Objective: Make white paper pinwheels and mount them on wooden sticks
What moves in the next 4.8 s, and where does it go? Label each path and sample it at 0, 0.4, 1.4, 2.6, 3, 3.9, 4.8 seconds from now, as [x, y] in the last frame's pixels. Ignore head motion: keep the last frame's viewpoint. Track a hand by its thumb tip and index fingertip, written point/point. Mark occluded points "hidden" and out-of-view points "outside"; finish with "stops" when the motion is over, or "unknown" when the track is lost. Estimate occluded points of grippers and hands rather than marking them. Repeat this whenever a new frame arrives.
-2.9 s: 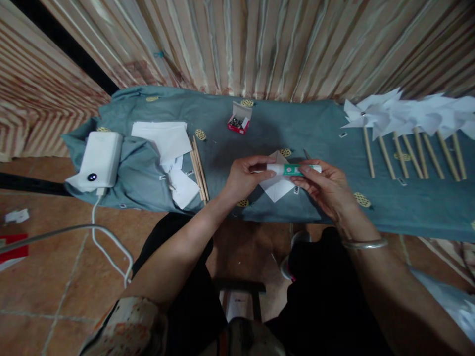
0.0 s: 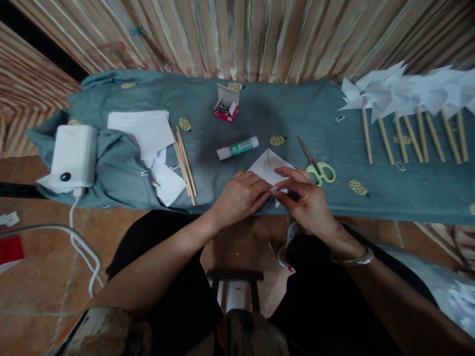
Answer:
white paper square for a pinwheel: [270, 172] [267, 170] [268, 170] [267, 168] [270, 172] [261, 171] [267, 177]
left hand: [272, 195]/[270, 192] [268, 194]/[271, 193] [264, 190]/[270, 191] [263, 191]/[269, 192] [265, 191]/[268, 192] [264, 195]/[260, 196] [260, 204]/[270, 194]
right hand: [274, 191]/[272, 192] [273, 187]/[272, 189] [275, 186]/[272, 184] [279, 188]/[263, 180] [290, 177]/[279, 161] [287, 185]/[275, 178] [275, 196]/[273, 197]

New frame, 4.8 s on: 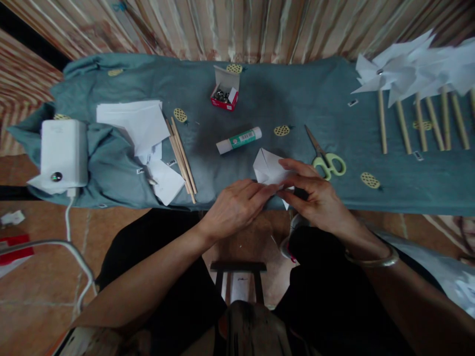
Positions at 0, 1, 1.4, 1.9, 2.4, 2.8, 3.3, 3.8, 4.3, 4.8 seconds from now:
left hand: [265, 201]/[274, 190] [268, 202]/[271, 199] [268, 201]/[272, 198] [267, 200]/[271, 199] [268, 201]/[271, 200] [268, 201]/[272, 198] [255, 184]/[259, 182] [269, 199]/[267, 193] [261, 200]/[256, 199] [261, 204]/[256, 204]
right hand: [280, 192]/[277, 193] [278, 190]/[278, 187] [278, 190]/[278, 187] [279, 190]/[270, 181] [281, 195]/[263, 184] [291, 181]/[276, 169] [295, 177]/[285, 159] [299, 179]/[288, 166] [294, 190]/[286, 181] [280, 187]/[274, 190]

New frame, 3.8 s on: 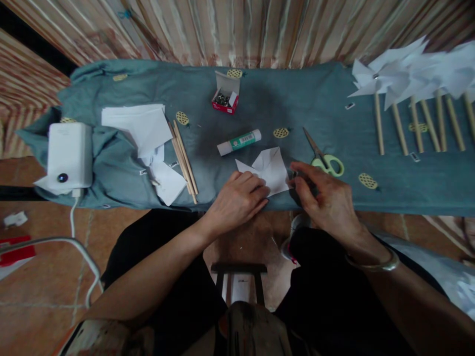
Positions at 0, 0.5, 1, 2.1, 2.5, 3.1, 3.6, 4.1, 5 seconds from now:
left hand: [268, 199]/[266, 194] [261, 200]/[256, 200] [261, 204]/[256, 204] [264, 205]/[271, 200] [265, 205]/[271, 200] [265, 205]/[271, 200] [266, 205]/[270, 201] [266, 203]/[268, 199] [262, 208]/[262, 202]
right hand: [297, 180]/[287, 168] [293, 191]/[285, 182] [280, 188]/[273, 190] [276, 185]/[273, 187] [276, 186]/[274, 189] [276, 187]/[265, 184] [274, 193]/[257, 188] [283, 185]/[264, 179] [283, 191]/[283, 182]

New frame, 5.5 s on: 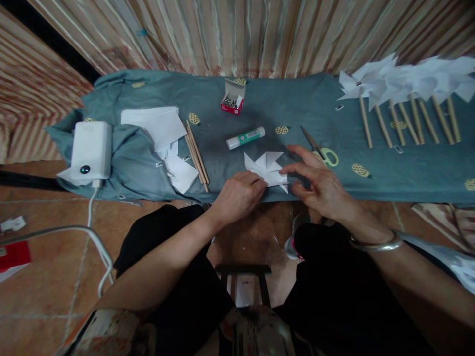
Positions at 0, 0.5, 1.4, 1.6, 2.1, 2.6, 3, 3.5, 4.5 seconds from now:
left hand: [263, 189]/[262, 190] [263, 192]/[263, 191] [265, 197]/[272, 193] [266, 197]/[272, 193] [266, 197]/[270, 194] [267, 197]/[270, 195] stops
right hand: [293, 183]/[279, 176] [274, 181]/[273, 181] [272, 181]/[271, 180] [272, 180]/[270, 180] [271, 181]/[266, 181] [271, 181]/[265, 181] [271, 180]/[266, 180] [271, 181]/[265, 181] [273, 184]/[258, 179]

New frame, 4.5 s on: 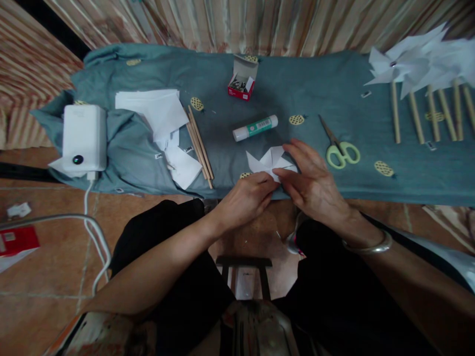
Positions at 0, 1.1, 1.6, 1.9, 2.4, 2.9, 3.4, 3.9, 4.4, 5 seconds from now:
white paper square for a pinwheel: [270, 164] [271, 164] [269, 165] [268, 169] [271, 168] [268, 160] [268, 151] [272, 152] [273, 154] [273, 156]
left hand: [273, 193]/[277, 196] [274, 195]/[278, 198] [275, 196]/[278, 198] [265, 188]/[268, 187] [254, 171]/[256, 175] [277, 155]/[274, 168] [278, 155]/[272, 155] [278, 156]/[271, 156] [278, 160]/[275, 159] [278, 164]/[275, 160]
right hand: [285, 181]/[268, 175] [283, 182]/[266, 174] [283, 185]/[263, 178] [284, 189]/[265, 179] [279, 179]/[268, 176] [280, 174]/[263, 164] [287, 171]/[271, 152] [288, 170]/[285, 157] [288, 165]/[289, 170] [288, 165]/[290, 172]

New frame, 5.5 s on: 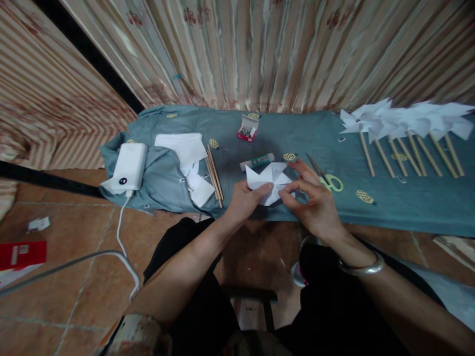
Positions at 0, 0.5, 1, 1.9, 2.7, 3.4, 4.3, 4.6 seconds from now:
white paper square for a pinwheel: [270, 183] [270, 181] [270, 180] [273, 182] [269, 173] [223, 142] [229, 145] [237, 148]
left hand: [276, 184]/[272, 186] [275, 183]/[271, 184] [274, 185]/[270, 186] [276, 187]/[272, 188] [271, 175]/[267, 178] [226, 141]/[220, 146] [236, 146]/[233, 146] [241, 150]/[240, 151]
right hand: [281, 191]/[283, 196] [280, 191]/[283, 195] [280, 190]/[283, 193] [283, 190]/[285, 194] [290, 179]/[292, 183] [265, 154]/[262, 152] [234, 135]/[235, 134] [240, 147]/[242, 143]

